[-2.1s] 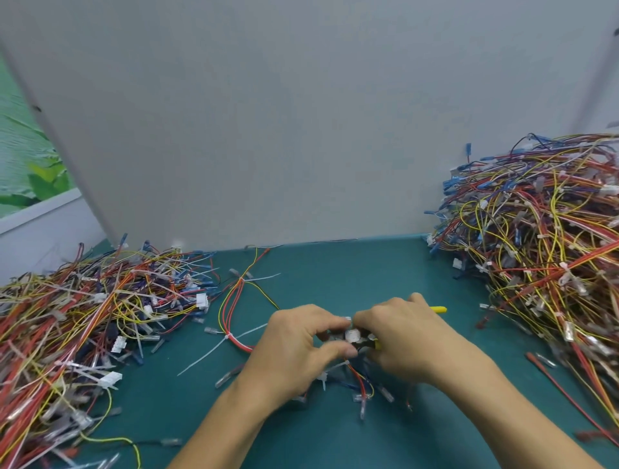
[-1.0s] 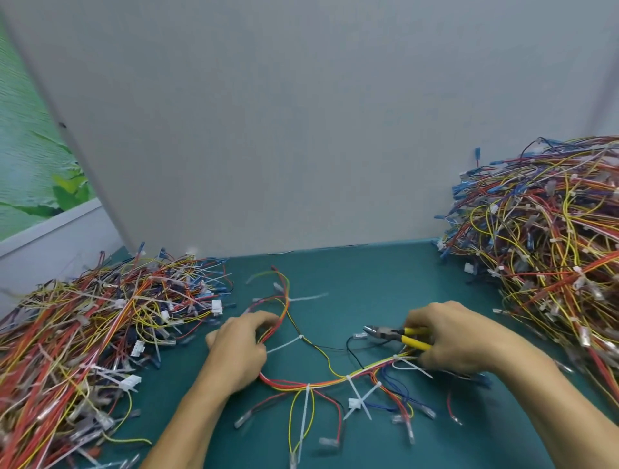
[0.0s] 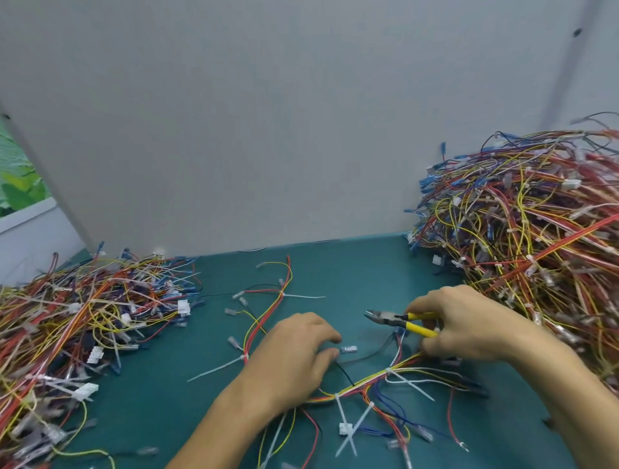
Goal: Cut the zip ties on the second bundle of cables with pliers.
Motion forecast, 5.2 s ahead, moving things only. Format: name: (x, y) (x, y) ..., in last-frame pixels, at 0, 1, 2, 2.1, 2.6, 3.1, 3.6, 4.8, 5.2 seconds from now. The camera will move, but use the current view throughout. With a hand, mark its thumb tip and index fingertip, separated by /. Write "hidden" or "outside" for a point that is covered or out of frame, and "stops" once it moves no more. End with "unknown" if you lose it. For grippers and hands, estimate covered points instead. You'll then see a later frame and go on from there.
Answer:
yellow-handled cutting pliers: (403, 322) (405, 363) (393, 365) (394, 367) (398, 365) (407, 338) (393, 358) (408, 398) (409, 403)
multicolored zip-tied cable bundle: (319, 398) (258, 394) (263, 398) (262, 398) (261, 397) (304, 402) (296, 403) (350, 391) (356, 401)
bunch of white zip tie tails: (413, 386) (350, 340) (347, 339) (347, 339) (348, 339) (319, 316) (306, 323) (334, 365) hidden
left hand: (342, 341)/(345, 329) (359, 349)/(357, 355) (357, 349)/(354, 358) (357, 350)/(354, 358) (363, 351)/(361, 357) (334, 323)/(338, 332) (308, 342)/(312, 330) (350, 373)/(349, 376) (352, 397)/(354, 388)
right hand: (415, 342)/(411, 327) (429, 376)/(420, 367) (420, 377)/(425, 377) (421, 376)/(430, 378) (427, 370)/(428, 363) (423, 356)/(417, 340) (412, 376)/(408, 363) (414, 409)/(429, 391) (410, 413)/(425, 395)

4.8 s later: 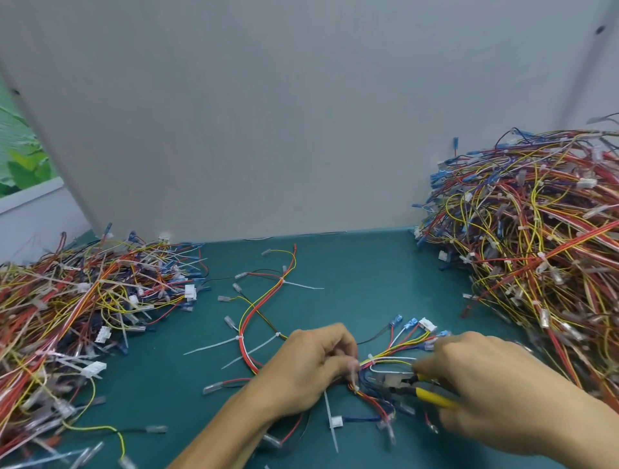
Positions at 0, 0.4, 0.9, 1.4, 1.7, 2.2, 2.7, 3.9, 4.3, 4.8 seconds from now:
yellow-handled cutting pliers: (414, 388) (416, 392) (407, 396) (405, 395) (400, 397) (398, 399) (396, 395) (381, 353) (368, 368) (368, 370)
multicolored zip-tied cable bundle: (356, 379) (362, 388) (358, 386) (356, 386) (356, 387) (356, 387) (349, 382) (310, 385) (306, 386) (304, 387)
bunch of white zip tie tails: (340, 353) hidden hidden hidden hidden hidden hidden (320, 343) (311, 337) (314, 337)
left hand: (356, 361)/(356, 364) (358, 384)/(360, 376) (358, 370)/(360, 374) (357, 369)/(357, 373) (358, 369)/(358, 374) (359, 367)/(359, 372) (354, 363)/(350, 369) (325, 359)/(321, 364) (321, 355)/(317, 365) (321, 356)/(317, 366)
right hand: (420, 398)/(435, 381) (417, 401)/(433, 385) (403, 395)/(404, 372) (397, 395)/(400, 362) (401, 398)/(403, 372) (411, 391)/(402, 374) (410, 392)/(401, 373) (395, 345)/(387, 325) (383, 361)/(371, 342) (385, 364)/(376, 345)

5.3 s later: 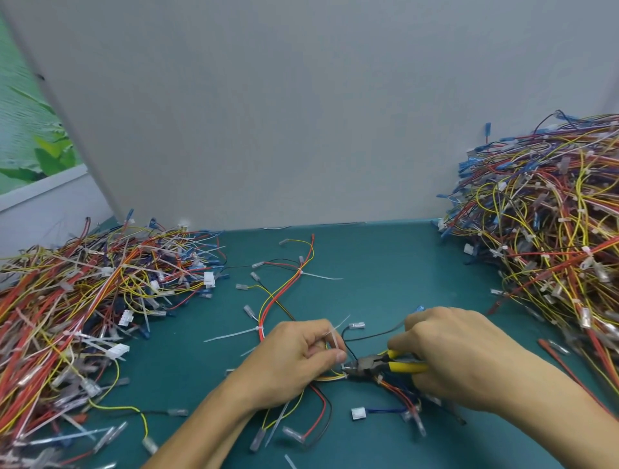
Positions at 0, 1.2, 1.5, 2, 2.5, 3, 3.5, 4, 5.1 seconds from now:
yellow-handled cutting pliers: (388, 364) (407, 366) (405, 366) (395, 359) (368, 371) (365, 380) (364, 378) (378, 387) (341, 372)
multicolored zip-tied cable bundle: (324, 378) (319, 380) (322, 379) (322, 377) (323, 374) (322, 378) (323, 378) (327, 394) (325, 400)
bunch of white zip tie tails: (336, 330) (309, 339) (317, 353) (320, 338) (313, 332) (316, 333) (315, 329) (272, 286) (275, 343)
left hand: (342, 349)/(339, 357) (312, 369)/(319, 362) (322, 379)/(324, 368) (323, 358)/(315, 369) (325, 350)/(312, 359) (324, 353)/(314, 363) (324, 350)/(313, 358) (273, 307)/(288, 301) (269, 374)/(260, 375)
right hand: (411, 360)/(405, 350) (434, 356)/(430, 352) (428, 355)/(428, 351) (412, 356)/(423, 348) (387, 373)/(397, 366) (387, 379)/(387, 378) (388, 372)/(390, 371) (409, 382)/(406, 372) (333, 374)/(353, 354)

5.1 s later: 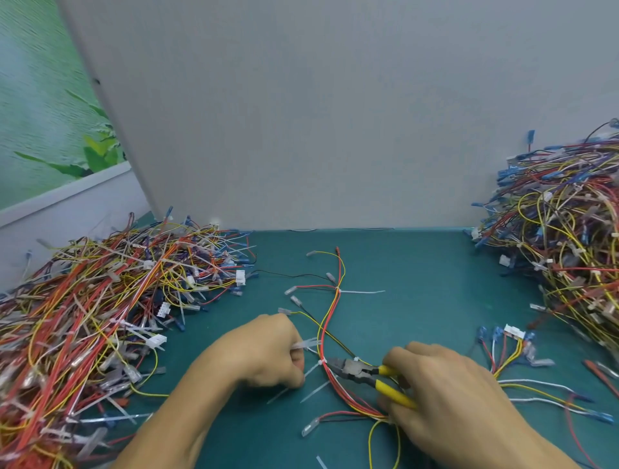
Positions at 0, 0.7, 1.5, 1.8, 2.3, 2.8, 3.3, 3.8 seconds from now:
yellow-handled cutting pliers: (374, 378) (369, 367) (377, 357) (409, 381) (398, 401) (393, 403) (391, 405) (357, 401)
multicolored zip-tied cable bundle: (358, 405) (358, 401) (380, 422) (385, 439) (386, 441) (385, 440) (384, 440) (339, 376)
bunch of white zip tie tails: (306, 344) (321, 341) (336, 359) (334, 349) (333, 349) (333, 350) (333, 348) (269, 289)
left hand: (298, 374)/(291, 375) (348, 380)/(330, 383) (358, 378)/(341, 385) (351, 379)/(347, 386) (352, 378)/(342, 385) (352, 380)/(340, 384) (350, 374)/(341, 385) (288, 295)/(288, 302)
right hand: (366, 380)/(386, 361) (349, 388)/(376, 369) (359, 382)/(376, 375) (420, 385)/(430, 373) (415, 405)/(424, 388) (409, 403)/(413, 390) (409, 397)/(410, 393) (350, 392)/(378, 377)

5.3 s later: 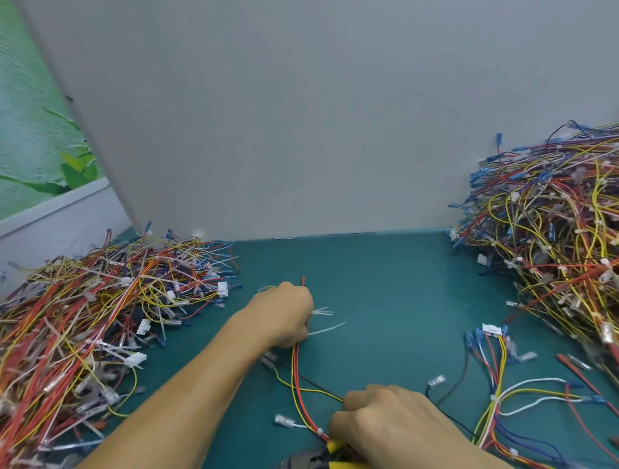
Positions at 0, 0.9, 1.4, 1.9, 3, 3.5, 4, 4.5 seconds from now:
yellow-handled cutting pliers: (329, 456) (376, 320) (351, 303) (351, 314) (334, 352) (333, 352) (331, 351) (328, 354)
bunch of white zip tie tails: (320, 312) (287, 311) (317, 317) (297, 314) (275, 307) stops
left hand: (298, 324)/(295, 322) (320, 344)/(313, 347) (331, 352)/(314, 338) (315, 318)/(305, 328) (307, 316)/(298, 330) stops
right hand: (327, 431)/(329, 418) (354, 337)/(370, 343) (339, 312)/(348, 321) (313, 333)/(349, 336) (343, 354)/(360, 357) (342, 354)/(360, 355) (338, 350)/(359, 355) (334, 356)/(350, 360)

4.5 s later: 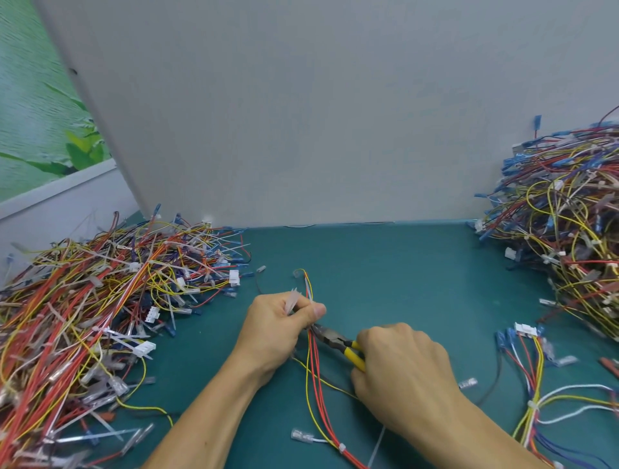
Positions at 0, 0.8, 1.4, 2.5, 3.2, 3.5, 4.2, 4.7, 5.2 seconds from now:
yellow-handled cutting pliers: (348, 350) (350, 343) (351, 343) (349, 341) (363, 327) (393, 366) (411, 327) (407, 320) (453, 344)
multicolored zip-tied cable bundle: (335, 439) (339, 438) (342, 436) (342, 438) (343, 437) outside (391, 466) (391, 456) (391, 460)
bunch of white zip tie tails: (291, 301) (287, 296) (285, 291) (285, 291) (276, 285) (263, 278) (312, 312) (355, 342) (346, 326)
left hand: (322, 304)/(316, 323) (319, 299)/(313, 319) (313, 294)/(312, 310) (317, 297)/(309, 314) (298, 285)/(304, 301) (286, 286)/(300, 279) (365, 323)/(364, 320) (395, 344)/(385, 341) (384, 331)/(378, 350)
right hand: (355, 352)/(372, 357) (356, 345)/(369, 348) (357, 343)/(369, 345) (355, 343)/(370, 347) (375, 337)/(382, 335) (419, 398)/(417, 373) (399, 351)/(404, 348) (388, 348)/(395, 342) (467, 344)/(470, 337)

